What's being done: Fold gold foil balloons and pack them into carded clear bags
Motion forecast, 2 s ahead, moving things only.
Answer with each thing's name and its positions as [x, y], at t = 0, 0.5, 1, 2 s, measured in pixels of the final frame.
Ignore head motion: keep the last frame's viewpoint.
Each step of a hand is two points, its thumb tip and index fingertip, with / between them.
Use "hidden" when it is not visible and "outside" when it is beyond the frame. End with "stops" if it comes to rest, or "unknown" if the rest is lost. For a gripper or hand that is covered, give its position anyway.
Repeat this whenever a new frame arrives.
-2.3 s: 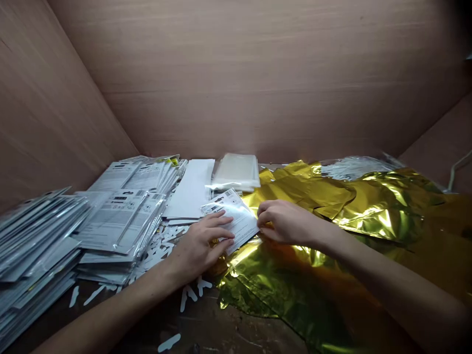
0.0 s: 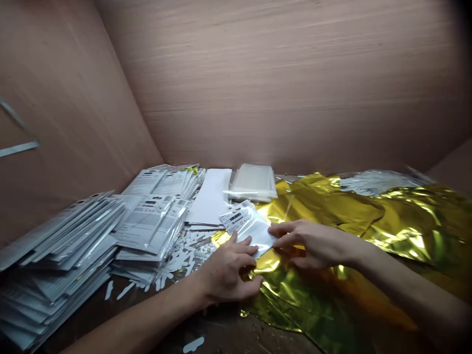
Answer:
carded clear bag with folded gold balloon: [249, 228] [249, 226] [249, 226] [254, 238]
left hand: [258, 279]/[257, 277] [262, 281]/[261, 271] [252, 255]/[252, 264] [243, 267]/[250, 267]

